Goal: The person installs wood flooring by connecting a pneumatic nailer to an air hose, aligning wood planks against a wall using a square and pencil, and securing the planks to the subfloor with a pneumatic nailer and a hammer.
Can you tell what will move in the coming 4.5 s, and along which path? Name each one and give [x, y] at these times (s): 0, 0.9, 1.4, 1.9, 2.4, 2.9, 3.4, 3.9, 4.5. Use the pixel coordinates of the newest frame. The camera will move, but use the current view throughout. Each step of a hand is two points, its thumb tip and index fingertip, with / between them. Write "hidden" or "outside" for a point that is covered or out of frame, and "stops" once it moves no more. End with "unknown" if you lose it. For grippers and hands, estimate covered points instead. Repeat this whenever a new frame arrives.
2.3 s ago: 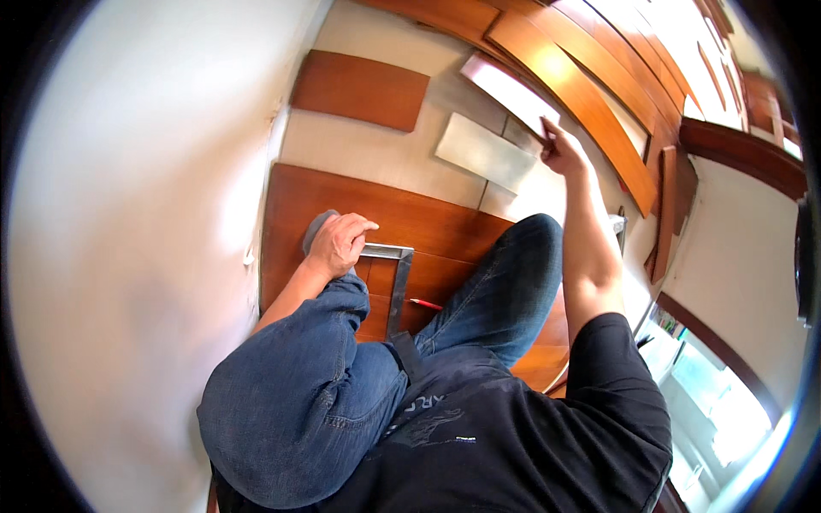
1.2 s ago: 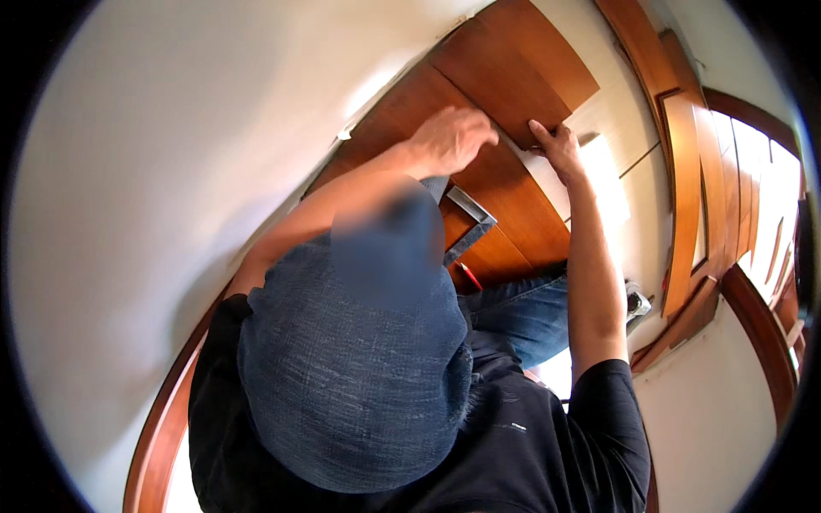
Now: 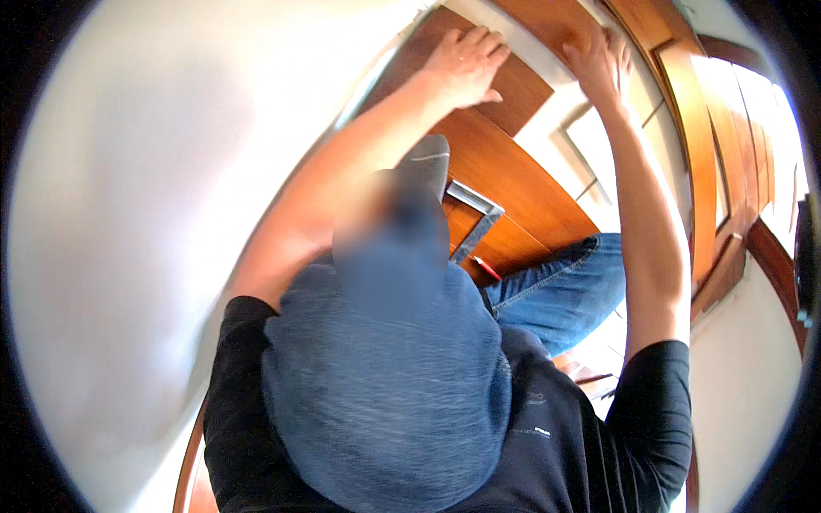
short reddish-brown floor plank: [472, 77] [478, 81] [480, 82] [480, 78] [472, 75] [483, 78] [488, 80] [488, 77] [494, 63]
left hand: [493, 89]/[504, 43] [444, 73]/[423, 35] [436, 75]/[418, 34] [435, 68]/[417, 32] [493, 63]/[487, 31] [493, 63]/[485, 34] [480, 63]/[481, 33] [464, 116]/[459, 69] [413, 136]/[401, 107]
right hand: [570, 41]/[591, 21] [514, 83]/[526, 66] [516, 82]/[531, 64] [520, 81]/[530, 60] [519, 87]/[529, 63] [521, 88]/[525, 65] outside [515, 226]/[516, 202] [651, 276]/[670, 276]

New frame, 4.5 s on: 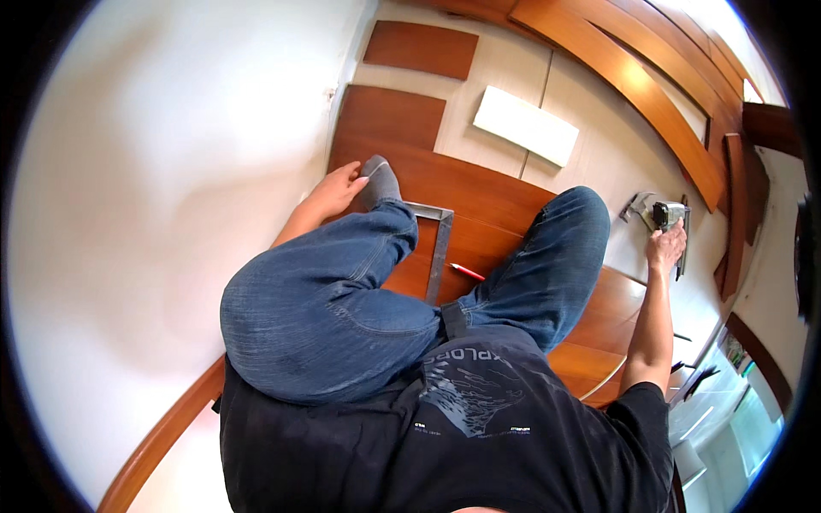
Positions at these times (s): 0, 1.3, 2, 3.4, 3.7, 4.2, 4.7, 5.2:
silver pneumatic nailer with air hose: [670, 224] [383, 37] [333, 70] [421, 67] [445, 62] [537, 101] [549, 112] [465, 150]
left hand: [366, 180]/[358, 164] [398, 150]/[390, 116] unknown
right hand: [662, 231]/[681, 218] [372, 32]/[367, 44] [323, 54]/[344, 79] [408, 61]/[405, 68] [444, 63]/[436, 71] [546, 114]/[542, 121] [539, 112]/[546, 126] [478, 140]/[466, 133]

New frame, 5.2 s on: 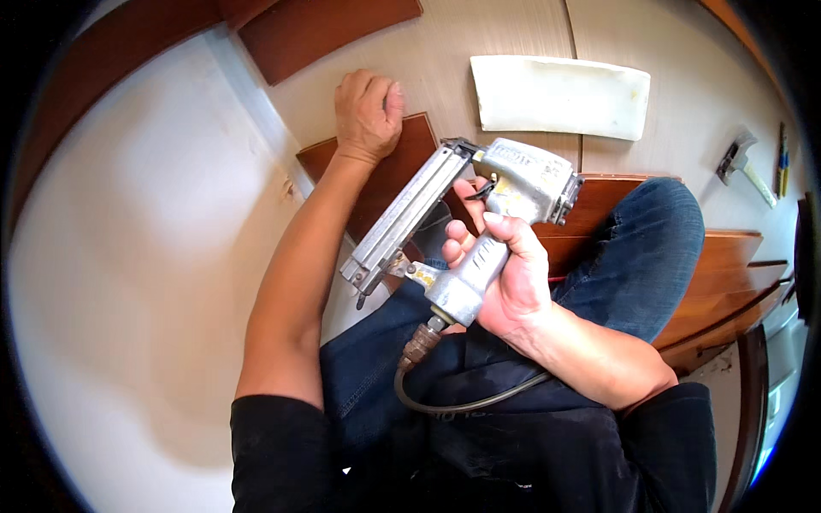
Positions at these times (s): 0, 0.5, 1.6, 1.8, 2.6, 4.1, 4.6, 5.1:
silver pneumatic nailer with air hose: [485, 215] [482, 208] [486, 219] [485, 231] [526, 240] [672, 308] [670, 299] [678, 319]
left hand: [401, 87]/[392, 87] [409, 98]/[400, 101] [416, 99]/[410, 98] [415, 99]/[409, 98] [415, 92]/[404, 89] [521, 199]/[529, 167] outside unknown
right hand: [495, 216]/[476, 185] [486, 201]/[473, 173] [481, 209]/[474, 189] [481, 215]/[477, 197] [535, 242]/[512, 224] [685, 265]/[670, 279] [687, 256]/[674, 267] [701, 215]/[679, 228]

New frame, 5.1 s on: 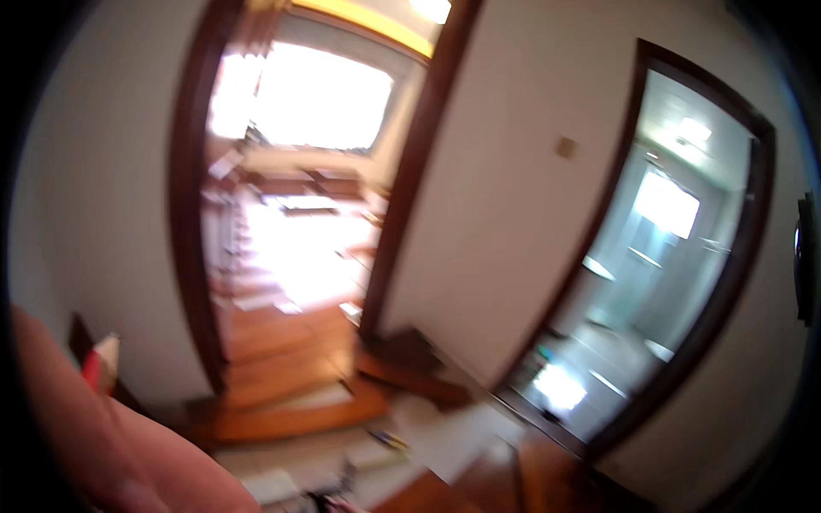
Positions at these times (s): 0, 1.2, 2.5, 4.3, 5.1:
silver pneumatic nailer with air hose: [327, 500] outside outside stops
red carpenter pencil: [100, 363] [266, 335] hidden [408, 389] [415, 385]
left hand: [188, 428]/[185, 400] [268, 433]/[294, 422] [251, 440]/[272, 421] [416, 404]/[416, 402] [438, 403]/[444, 394]
right hand: [305, 476]/[307, 487] outside/[441, 512] outside outside [516, 451]/[527, 453]

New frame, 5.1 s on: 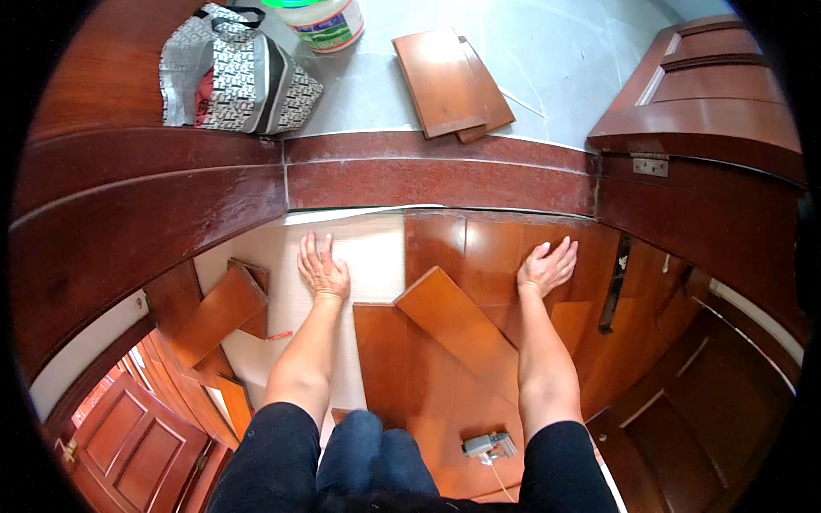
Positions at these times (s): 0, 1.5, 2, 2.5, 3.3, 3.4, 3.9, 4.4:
short dark plank with rough edge: [491, 100] [457, 93] [373, 214] [376, 256] [383, 251] [382, 253] [378, 258] [377, 262]
long orange-brown floor plank: [462, 331] [462, 331] [462, 331] [462, 331] [460, 333] [473, 328] [511, 297] [511, 297]
left hand: [337, 261]/[328, 236] [452, 99]/[413, 91] [350, 224]/[346, 206] [359, 264]/[357, 251] [364, 263]/[354, 248] [364, 265]/[347, 248] [365, 267]/[342, 251] [365, 271]/[345, 259]
right hand: [547, 243]/[570, 237] [539, 251]/[562, 243] [545, 246]/[567, 240] [550, 244]/[572, 238] [442, 338]/[465, 293] [457, 326]/[482, 283] [419, 234]/[418, 213] [384, 224]/[385, 203]

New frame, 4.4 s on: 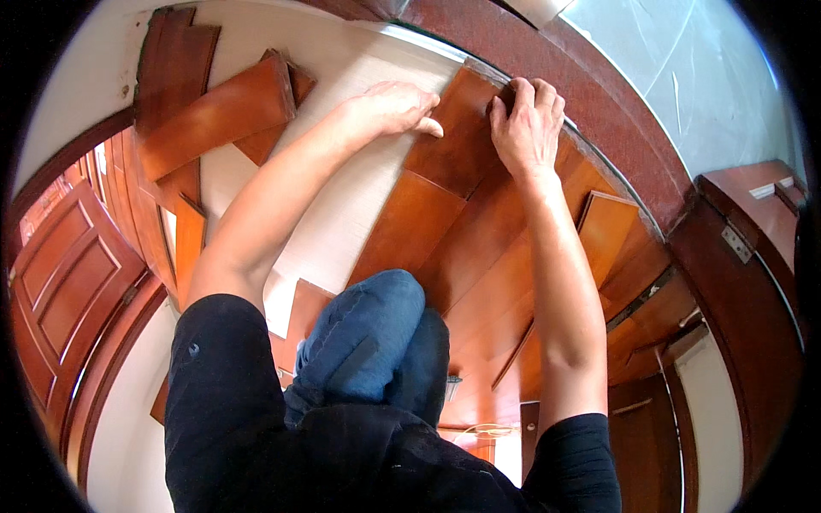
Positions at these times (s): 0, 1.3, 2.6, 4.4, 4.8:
claw hammer with yellow handle: hidden [272, 265] hidden [268, 262] [252, 282]
left hand: [440, 135]/[418, 110] [431, 106]/[427, 94] [461, 118]/[455, 118] [255, 266]/[260, 276] [240, 270]/[236, 272]
right hand: [502, 98]/[519, 78] [344, 104]/[322, 51] [493, 157]/[484, 132] [472, 203]/[487, 170] [464, 201]/[487, 169]

